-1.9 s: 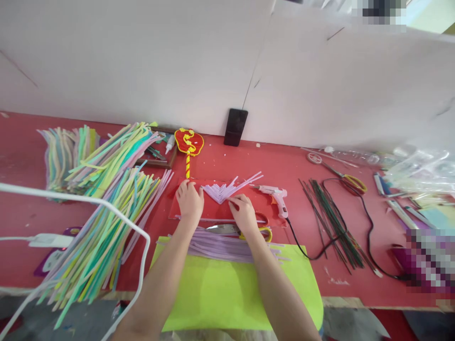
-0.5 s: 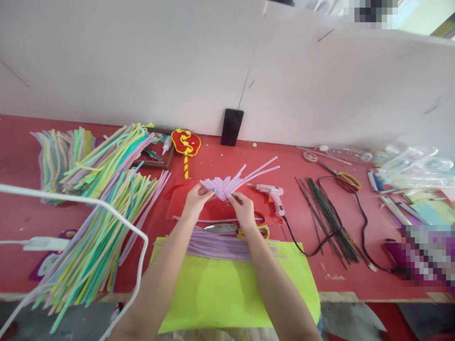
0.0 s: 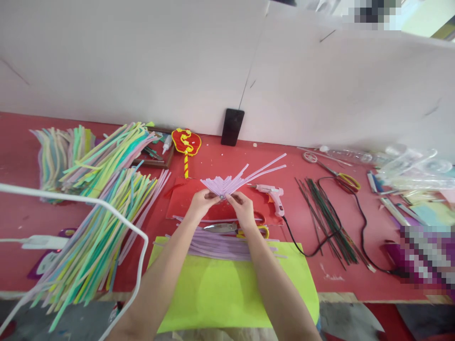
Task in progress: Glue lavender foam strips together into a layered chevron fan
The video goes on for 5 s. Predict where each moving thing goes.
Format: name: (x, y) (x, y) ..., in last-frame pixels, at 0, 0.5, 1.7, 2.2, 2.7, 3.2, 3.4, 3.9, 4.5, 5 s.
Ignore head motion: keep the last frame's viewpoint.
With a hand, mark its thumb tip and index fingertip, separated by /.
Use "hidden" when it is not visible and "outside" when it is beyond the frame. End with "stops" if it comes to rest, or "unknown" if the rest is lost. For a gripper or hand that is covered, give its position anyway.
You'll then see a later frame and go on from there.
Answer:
right hand: (228, 195)/(226, 196) (230, 193)/(228, 197) (225, 196)/(225, 196) (228, 195)/(228, 195) (227, 195)/(227, 196) (229, 197)/(225, 193) (229, 196)/(227, 196) (237, 192)/(236, 193) (247, 188)/(242, 194) (228, 195)/(229, 198)

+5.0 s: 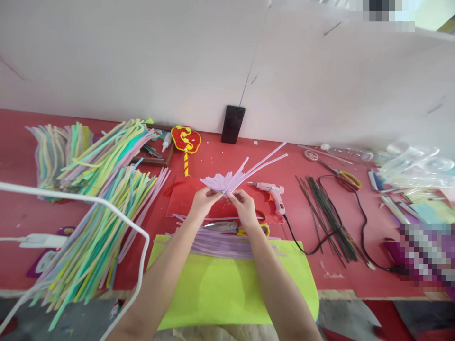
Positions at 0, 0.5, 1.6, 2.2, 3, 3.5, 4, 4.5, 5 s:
left hand: (225, 192)/(223, 188) (222, 190)/(220, 186) (224, 190)/(221, 188) (222, 190)/(220, 189) (226, 195)/(223, 190) (225, 196)/(221, 191) (227, 197)/(225, 193) (228, 196)/(226, 197) (226, 197)/(225, 197)
right hand: (229, 194)/(229, 197) (227, 194)/(227, 196) (226, 196)/(224, 194) (225, 196)/(223, 192) (224, 199)/(222, 200) (223, 200)/(220, 201) (233, 191)/(232, 197) (229, 193)/(227, 192) (228, 193)/(227, 193)

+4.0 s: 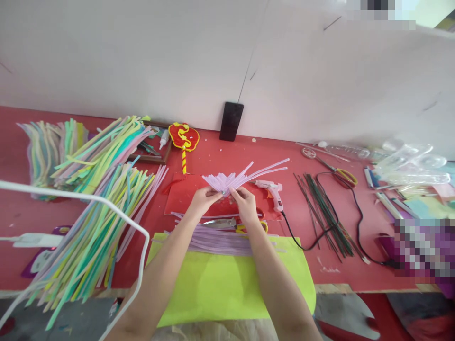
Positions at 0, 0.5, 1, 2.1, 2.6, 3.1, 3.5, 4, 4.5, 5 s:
lavender chevron fan of strips: (226, 183) (227, 182) (228, 181) (229, 182) (225, 183) (218, 193) (216, 192) stops
left hand: (226, 195)/(224, 190) (227, 194)/(225, 195) (224, 194)/(224, 194) (222, 193)/(222, 195) (220, 188)/(217, 190) (210, 196)/(207, 198) (205, 196)/(208, 191) (208, 202)/(210, 198) (207, 199)/(212, 198) (207, 198)/(211, 198)
right hand: (232, 189)/(230, 195) (227, 190)/(226, 190) (227, 190)/(226, 190) (226, 191)/(224, 192) (230, 189)/(226, 191) (222, 200)/(221, 209) (223, 203)/(215, 202) (214, 202)/(210, 202) stops

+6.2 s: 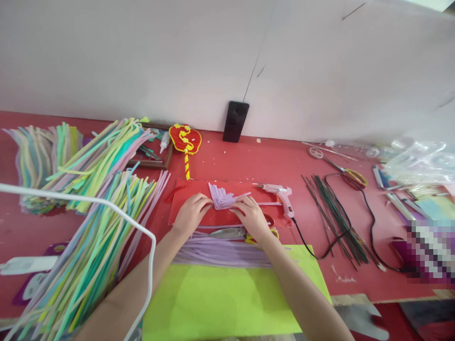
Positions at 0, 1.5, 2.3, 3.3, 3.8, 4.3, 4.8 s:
right hand: (232, 209)/(228, 207) (228, 210)/(222, 206) (227, 210)/(221, 208) (228, 210)/(222, 207) (246, 207)/(247, 201) (259, 191)/(249, 189) (249, 190)/(240, 187)

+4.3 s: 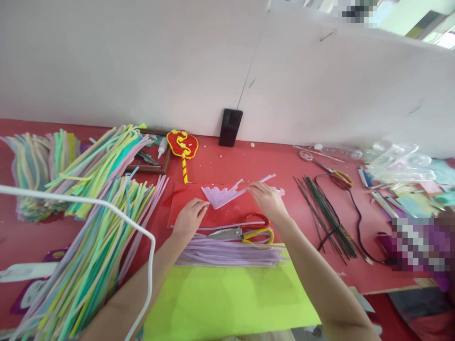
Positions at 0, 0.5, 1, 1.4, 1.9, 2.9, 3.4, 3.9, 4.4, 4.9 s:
pink hot glue gun: (279, 193) (279, 193) (279, 193) (279, 193) (275, 192) (262, 190) (245, 199) (244, 199) (245, 198) (274, 193)
left hand: (206, 207)/(210, 204) (206, 208)/(213, 199) (214, 219)/(219, 206) (214, 219)/(219, 207) (205, 206)/(211, 195) (210, 206)/(215, 195) (214, 207)/(217, 203) (214, 207)/(218, 204) (213, 206)/(217, 203) (201, 199)/(203, 194)
right hand: (254, 193)/(245, 191) (245, 192)/(236, 189) (227, 215)/(222, 203) (230, 212)/(224, 201) (279, 196)/(283, 198) (265, 198)/(268, 197) (246, 210)/(253, 203) (248, 210)/(252, 204) (247, 210)/(253, 204) (270, 202)/(280, 199)

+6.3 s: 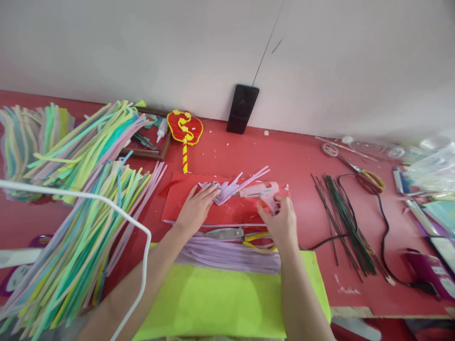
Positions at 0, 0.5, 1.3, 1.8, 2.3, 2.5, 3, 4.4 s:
pink hot glue gun: (262, 192) (246, 196) stops
right hand: (261, 204)/(272, 199) (251, 208)/(255, 203) stops

